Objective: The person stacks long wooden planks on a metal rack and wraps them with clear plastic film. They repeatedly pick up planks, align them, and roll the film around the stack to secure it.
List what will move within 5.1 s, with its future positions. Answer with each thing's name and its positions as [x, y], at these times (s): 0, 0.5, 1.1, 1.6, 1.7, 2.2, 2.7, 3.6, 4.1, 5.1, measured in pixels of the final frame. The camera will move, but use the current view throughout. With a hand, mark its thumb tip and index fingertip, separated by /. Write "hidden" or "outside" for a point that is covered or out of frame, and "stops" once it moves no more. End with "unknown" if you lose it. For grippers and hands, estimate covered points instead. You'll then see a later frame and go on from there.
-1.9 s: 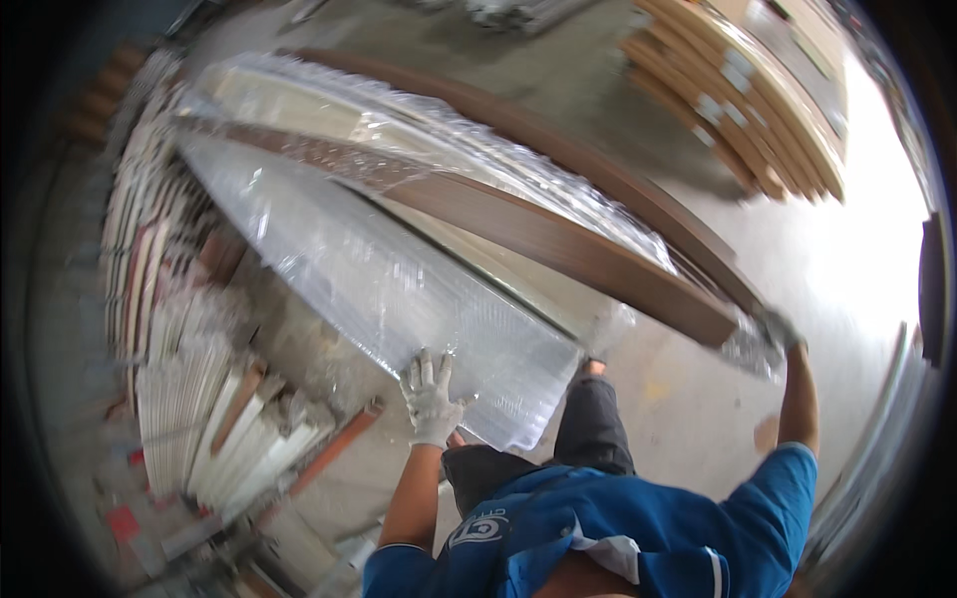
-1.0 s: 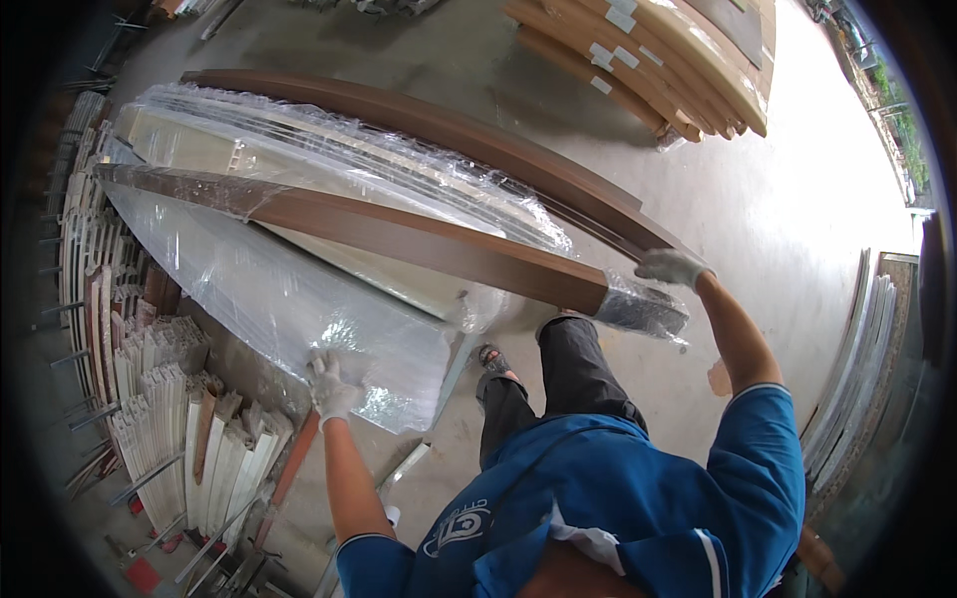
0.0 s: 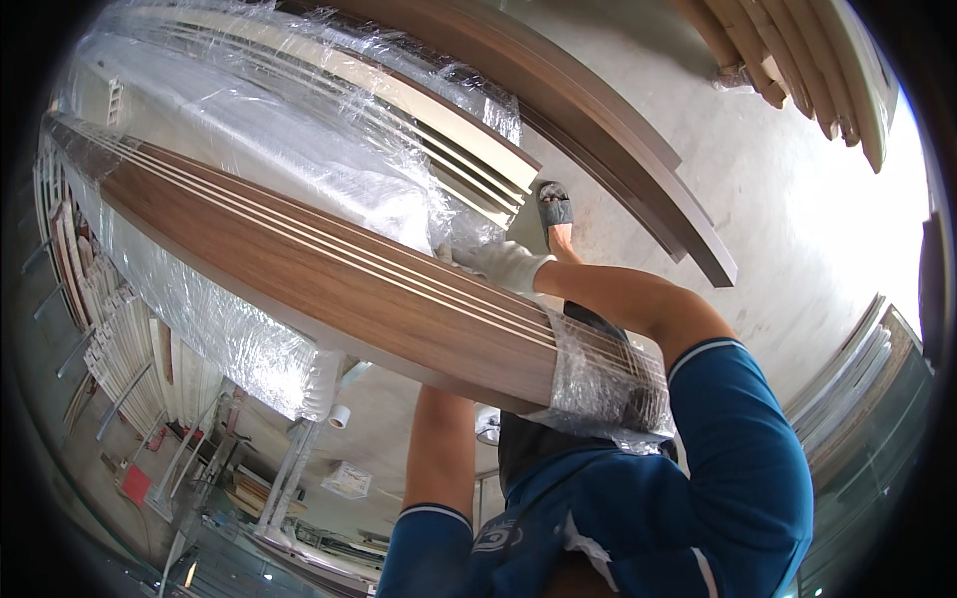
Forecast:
long brown plank with cream underside: [374, 87] [351, 74] [369, 78] [389, 93] [389, 93] [407, 103] [390, 92] [393, 91] [385, 80] [418, 12]
left hand: [451, 309]/[456, 310] [475, 296]/[479, 296] [469, 253]/[490, 252] [479, 238]/[488, 232] [495, 240]/[501, 239] [456, 268]/[464, 278] [459, 226]/[480, 214] [458, 217]/[487, 205] [469, 234]/[499, 228] [304, 52]/outside
right hand: [471, 281]/[452, 260] [495, 200]/[505, 165] [494, 221]/[505, 165] [538, 192]/[535, 190] [528, 212]/[522, 212] [545, 184]/[541, 181] [502, 180]/[511, 154] [488, 209]/[493, 146] [513, 200]/[524, 140] [799, 482]/[822, 423]

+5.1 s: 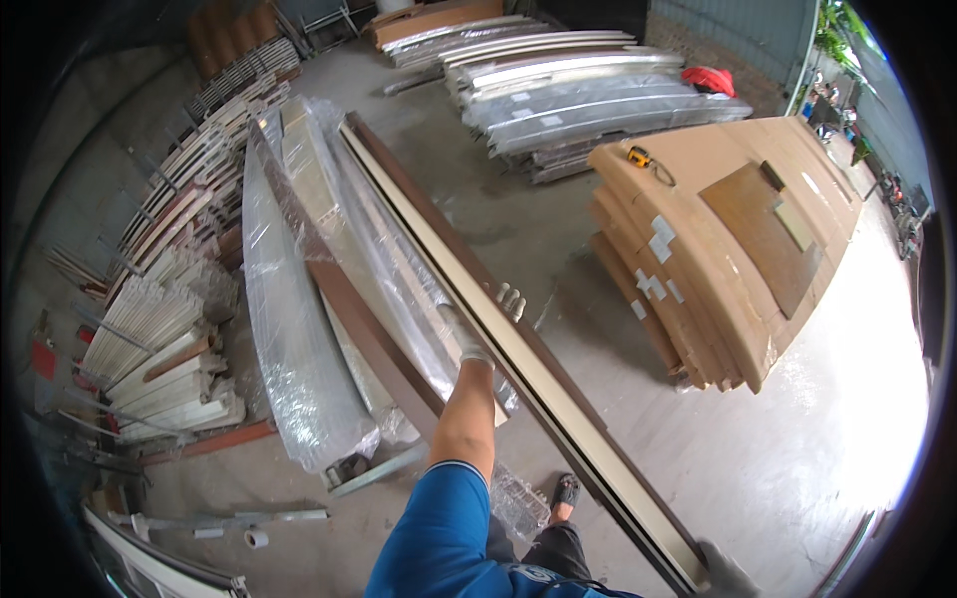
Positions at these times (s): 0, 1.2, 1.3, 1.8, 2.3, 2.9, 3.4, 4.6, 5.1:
long brown plank with cream underside: [486, 314] [512, 308] [443, 336] [247, 596] outside outside outside hidden hidden
long brown plank with cream underside: hidden hidden hidden hidden hidden hidden hidden [443, 356] [460, 343]
left hand: [446, 304]/[490, 283] [572, 562]/[641, 464] outside/[569, 507] unknown
right hand: outside/[686, 551] [743, 535]/[764, 514] [734, 532]/[755, 510] [709, 542]/[729, 519] [685, 566]/[685, 531] outside outside [482, 427]/[495, 419] [501, 401]/[503, 407]

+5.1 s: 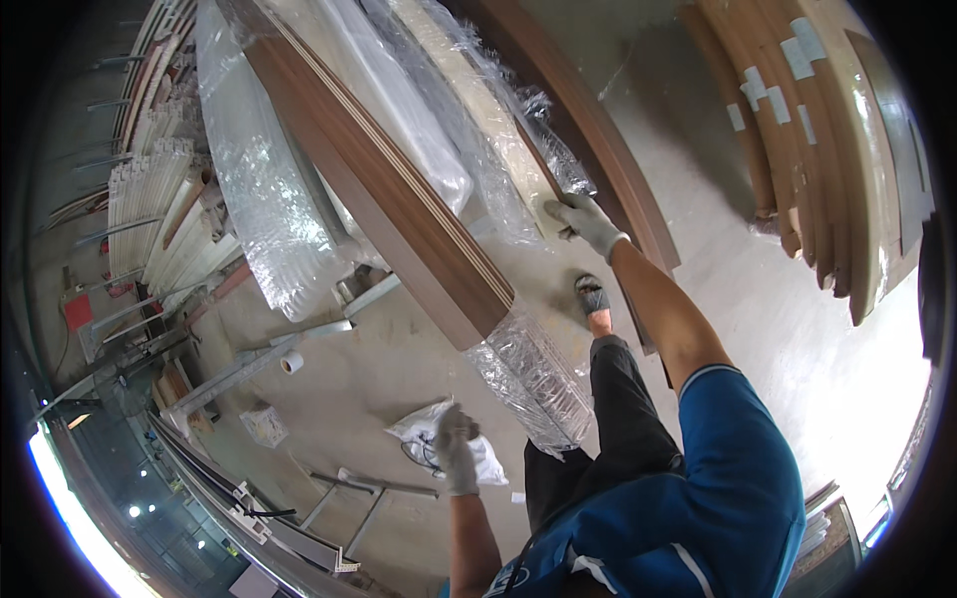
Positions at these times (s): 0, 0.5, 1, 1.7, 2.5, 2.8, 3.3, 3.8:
long brown plank with cream underside: [486, 112] outside outside [504, 60] [689, 253] [775, 337] hidden outside
left hand: [461, 416]/[460, 407] [555, 107]/[483, 73] [445, 19]/[472, 26] [382, 8]/outside [714, 271]/[747, 268] [791, 470]/[803, 464] unknown
right hand: [546, 202]/[547, 208] [620, 123]/[606, 124] [632, 82]/[627, 109] [727, 578]/[749, 553] outside [748, 579]/[747, 587] [713, 556]/[742, 561] outside

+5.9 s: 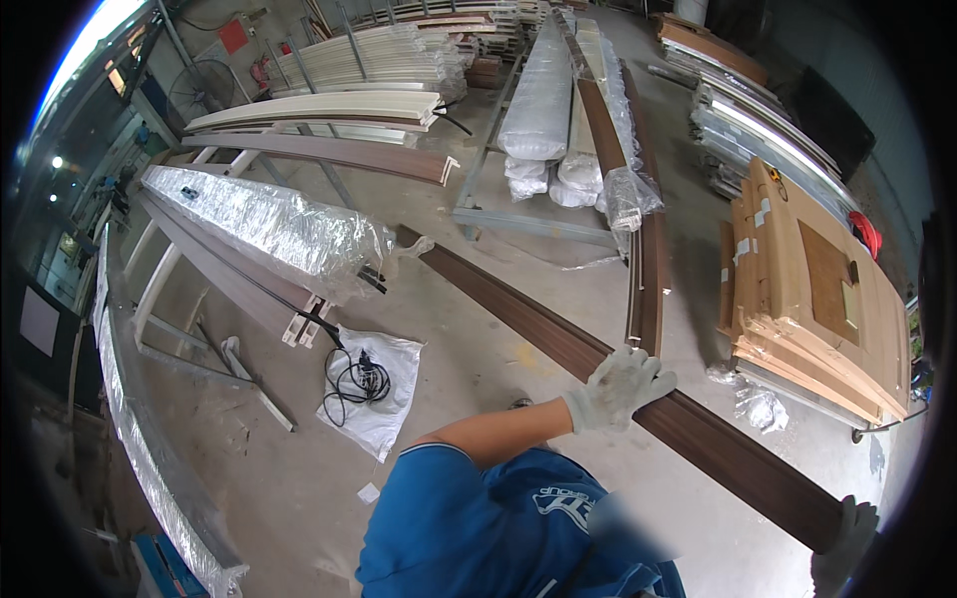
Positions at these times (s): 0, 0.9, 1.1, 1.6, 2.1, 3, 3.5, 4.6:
long brown plank with cream underside: [598, 363] [479, 254] [437, 228] [367, 207] [382, 191] [381, 188] [321, 185] [316, 171]
left hand: [625, 411]/[659, 381] [516, 289]/[532, 264] [514, 277]/[490, 265] [441, 216]/[429, 223] [410, 193]/[407, 201] [407, 211]/[416, 211] [464, 227]/[467, 232] [467, 328]/[463, 335]
right hand: [833, 533]/[850, 503] [702, 403]/[712, 362] [627, 350]/[631, 304] [607, 336]/[604, 280] [610, 299]/[603, 258] [609, 294]/[601, 260] [369, 211]/[380, 192] [659, 295]/[659, 301]

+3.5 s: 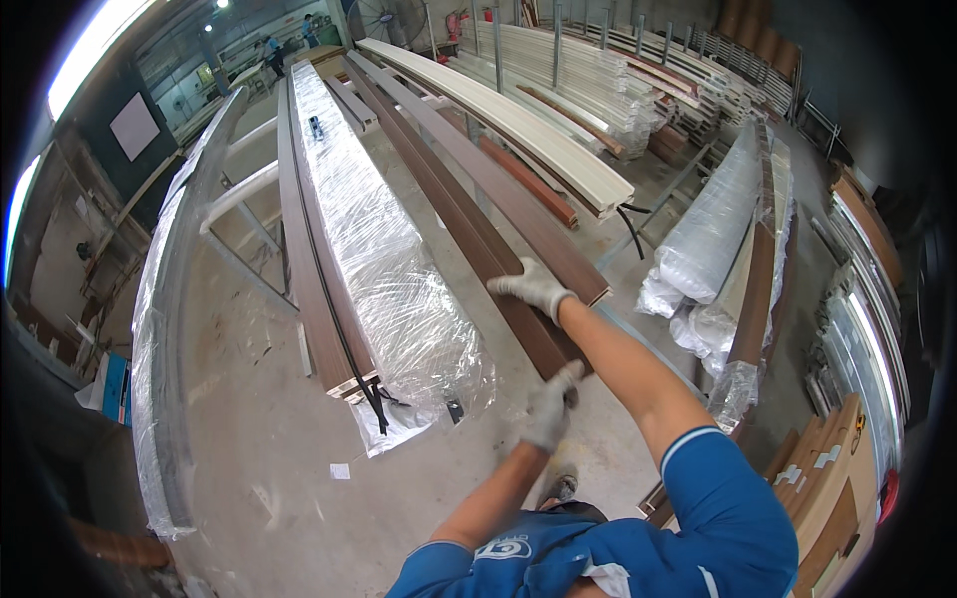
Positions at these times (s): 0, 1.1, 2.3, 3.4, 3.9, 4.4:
long brown plank with cream underside: [456, 217] [451, 195] stops
long brown wood-grain trim plank: hidden [761, 408] [773, 374] [806, 468] [838, 533] [681, 568]
left hand: [578, 369]/[577, 369] [518, 431]/[511, 433] [703, 407]/[701, 401] [836, 468]/[837, 458] [774, 564]/[804, 516] [650, 572]/[689, 545]
right hand: [492, 289]/[515, 262] [697, 495]/[693, 497] [676, 498]/[688, 502] [619, 584]/[638, 597] unknown

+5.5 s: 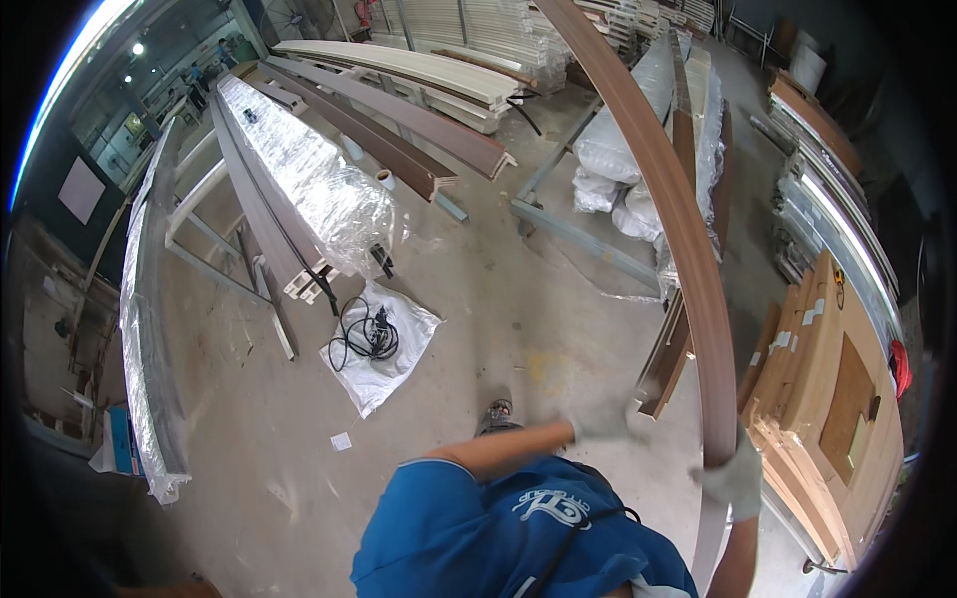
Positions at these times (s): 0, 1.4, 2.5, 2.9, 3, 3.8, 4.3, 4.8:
long brown wood-grain trim plank: [685, 239] [393, 121] [388, 131] [373, 127] [374, 127] [378, 155] stops
left hand: [652, 442]/[665, 385] [381, 100]/[383, 109] [362, 106]/[361, 115] [360, 99]/[351, 115] [361, 99]/[353, 114] [382, 100]/[370, 95] [399, 91]/[393, 98] [461, 68]/[447, 56]
right hand: [698, 472]/[737, 415] [532, 257]/[547, 189] [428, 170]/[437, 143] [383, 145]/[392, 126] [380, 146]/[389, 127] [620, 188]/[626, 182] [619, 202]/[620, 196] [607, 176]/[608, 172]

